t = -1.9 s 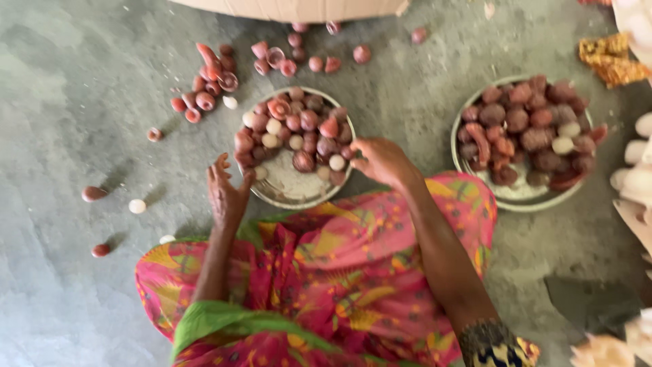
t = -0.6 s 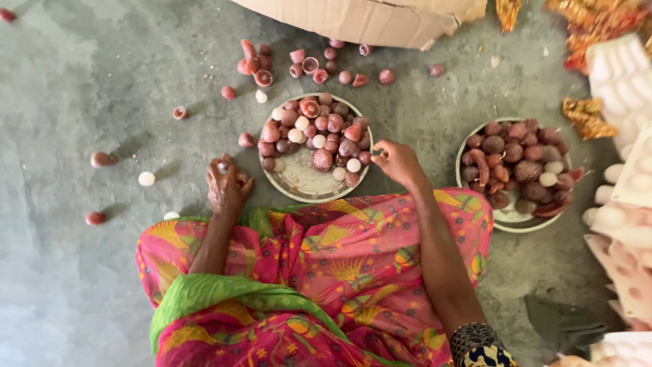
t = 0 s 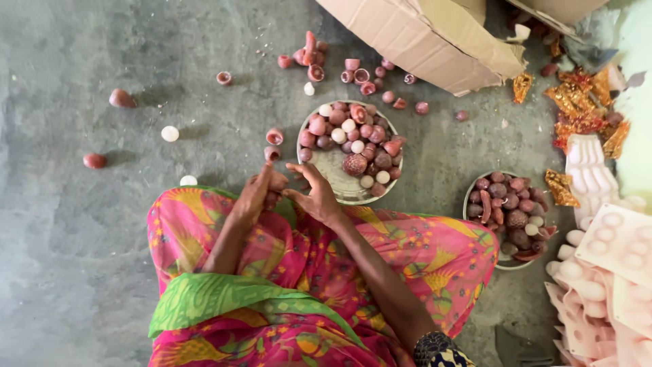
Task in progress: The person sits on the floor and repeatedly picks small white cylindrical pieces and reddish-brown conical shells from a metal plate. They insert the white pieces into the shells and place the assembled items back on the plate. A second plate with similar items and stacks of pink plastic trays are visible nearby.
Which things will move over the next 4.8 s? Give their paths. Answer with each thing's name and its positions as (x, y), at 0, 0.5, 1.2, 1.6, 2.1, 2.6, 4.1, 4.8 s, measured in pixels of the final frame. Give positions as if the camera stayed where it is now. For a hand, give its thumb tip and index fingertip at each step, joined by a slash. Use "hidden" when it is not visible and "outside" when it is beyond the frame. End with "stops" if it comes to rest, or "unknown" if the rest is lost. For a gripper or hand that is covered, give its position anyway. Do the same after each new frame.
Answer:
left hand: (266, 165)/(284, 184) (296, 151)/(302, 163) (299, 146)/(310, 153) (294, 145)/(304, 147) (292, 141)/(298, 142) (258, 130)/(264, 127) (241, 137)/(247, 134) (254, 132)/(260, 130)
right hand: (286, 193)/(290, 167) (334, 173)/(348, 155) (314, 171)/(317, 154) (327, 161)/(333, 151) (335, 156)/(333, 139) (299, 171)/(298, 161) (331, 172)/(330, 160) (345, 139)/(348, 123)

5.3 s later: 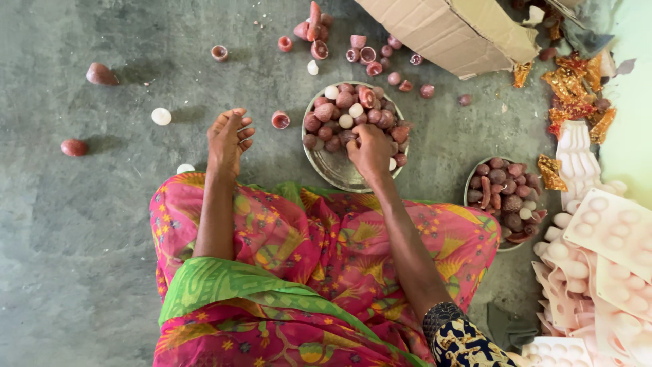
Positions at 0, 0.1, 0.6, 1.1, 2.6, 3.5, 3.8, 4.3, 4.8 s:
white round wax piece: (161, 116) (161, 116) (161, 116) (161, 116) (161, 116) (161, 116) (150, 128) hidden hidden
left hand: (237, 113)/(242, 113) (235, 114)/(241, 113) (237, 113)/(243, 112) (235, 108)/(241, 106) (227, 114)/(231, 111) (208, 89)/(214, 81) (200, 86)/(208, 77) (147, 98)/(153, 87) (174, 104)/(179, 96)
right hand: (351, 139)/(355, 132) (353, 139)/(356, 133) (356, 138)/(359, 119) (342, 132)/(343, 118) (367, 142)/(369, 120) (195, 82)/(203, 60) (161, 132)/(166, 116) (64, 116)/(57, 92) (138, 183)/(116, 166)

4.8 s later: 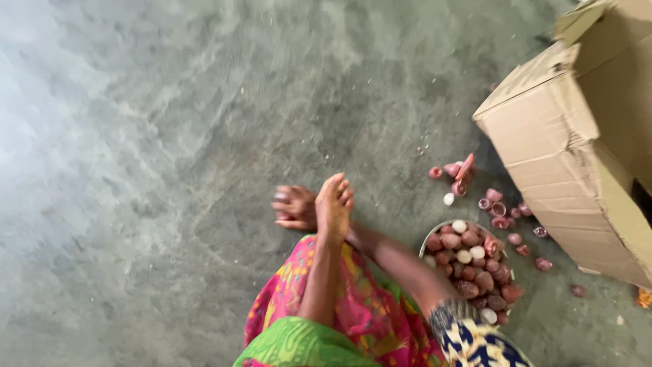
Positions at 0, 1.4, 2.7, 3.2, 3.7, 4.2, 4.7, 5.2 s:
left hand: (334, 180)/(339, 176) (356, 224)/(357, 235) (445, 249)/(457, 237) (487, 292)/(502, 281) (489, 277)/(491, 268) (450, 236)/(463, 228) (452, 236)/(458, 222) (490, 294)/(502, 282)
right hand: (281, 224)/(277, 206) (494, 278)/(473, 268) (561, 315)/(540, 300) (510, 288)/(491, 280) (509, 288)/(489, 281) (499, 286)/(495, 283) (500, 283)/(492, 278) (507, 286)/(491, 276)

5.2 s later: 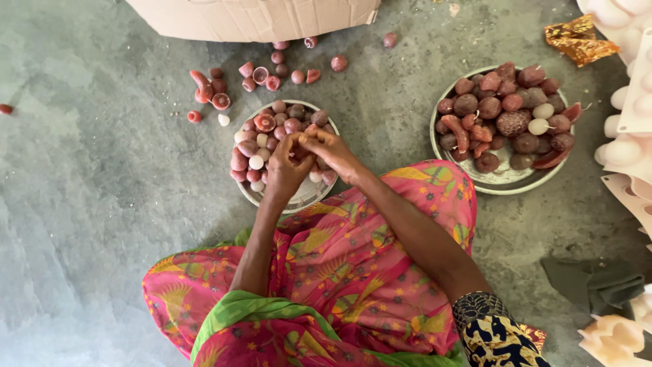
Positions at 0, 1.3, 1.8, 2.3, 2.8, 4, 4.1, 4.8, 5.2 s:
long curved red wax piece: (202, 84) (202, 84) (202, 84) (202, 84) (202, 84) (202, 84) (202, 84) (202, 84) (216, 75)
wide hollow red shell: (220, 101) (220, 101) (220, 101) (220, 101) (220, 101) (220, 101) (220, 101) (220, 101) (236, 103)
left hand: (311, 155)/(304, 136) (276, 154)/(274, 140) (300, 156)/(293, 135) (253, 144)/(249, 129) (249, 149)/(251, 120) (274, 141)/(268, 125) (277, 145)/(271, 120) (229, 98)/(197, 77) (235, 83)/(222, 86)
right hand: (304, 138)/(299, 140) (307, 154)/(302, 129) (306, 152)/(297, 135) (303, 161)/(296, 146) (302, 162)/(294, 151) (315, 170)/(312, 159) (316, 172)/(312, 159) (325, 181)/(325, 171) (323, 181)/(318, 168)

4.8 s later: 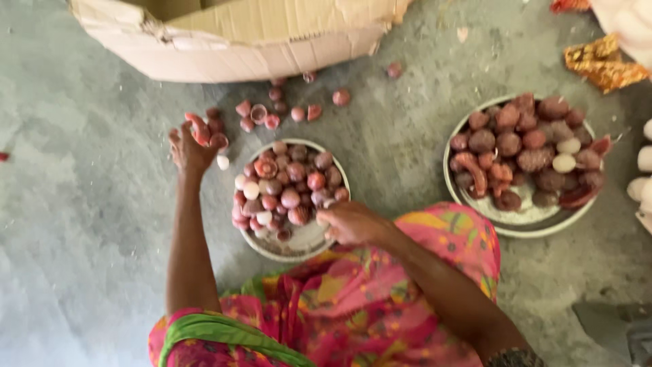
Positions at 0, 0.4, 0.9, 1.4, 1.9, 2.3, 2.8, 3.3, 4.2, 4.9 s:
long curved red wax piece: (199, 128) (205, 119) (199, 216) (209, 239) (208, 255) (225, 236) (230, 243) (236, 239) (322, 203) (342, 194)
wide hollow red shell: (219, 142) (227, 149) (221, 188) stops
dark brown oval wax piece: hidden hidden hidden hidden (227, 250) (279, 238) (359, 198) (350, 204) hidden hidden
left hand: (220, 142)/(185, 122) (226, 125)/(212, 128) (226, 219)/(209, 218) (229, 226)/(237, 232) (210, 234)/(224, 236) (234, 229)/(251, 228) (237, 243)/(245, 234) (240, 242)/(246, 231) (259, 244)/(277, 231) (229, 236)/(231, 229)
right hand: (326, 236)/(324, 225) (323, 237)/(317, 221) (324, 225)/(323, 212) (321, 216)/(313, 197) (225, 265)/(224, 242) (274, 254)/(277, 230) (356, 204)/(359, 188) (355, 215)/(352, 191) (322, 217)/(311, 200) (349, 197)/(328, 185)

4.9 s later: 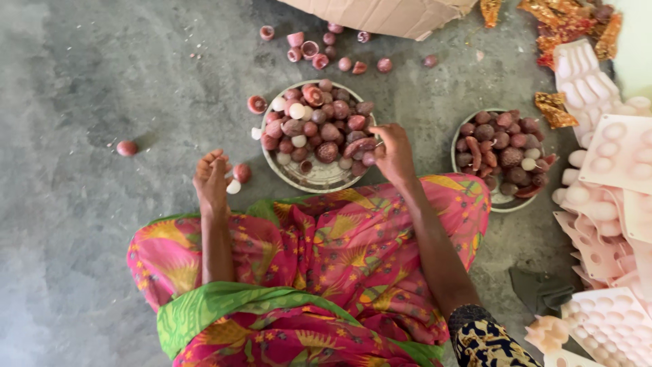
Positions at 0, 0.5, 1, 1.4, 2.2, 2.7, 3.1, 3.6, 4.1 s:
white wax ball with wick: (233, 187) hidden hidden hidden (256, 159) (261, 163) (265, 167) (270, 167) (272, 164)
reddish-brown conical wax piece: (241, 172) (265, 178) (290, 184) (324, 191) (282, 156) (277, 153) stops
left hand: (220, 159)/(220, 153) (259, 181)/(251, 167) (304, 183)/(300, 169) (319, 202)/(318, 172) (259, 157)/(241, 136) (259, 150)/(251, 139) (257, 153)/(270, 156) (262, 153)/(275, 155) (265, 150)/(274, 154)
right hand: (381, 146)/(372, 129) (372, 148)/(369, 135) (325, 190)/(323, 179) (319, 196)/(321, 184) (285, 162)/(289, 149) (302, 160)/(303, 148) (307, 166)/(312, 153) (299, 168)/(307, 157) (290, 172)/(299, 165)

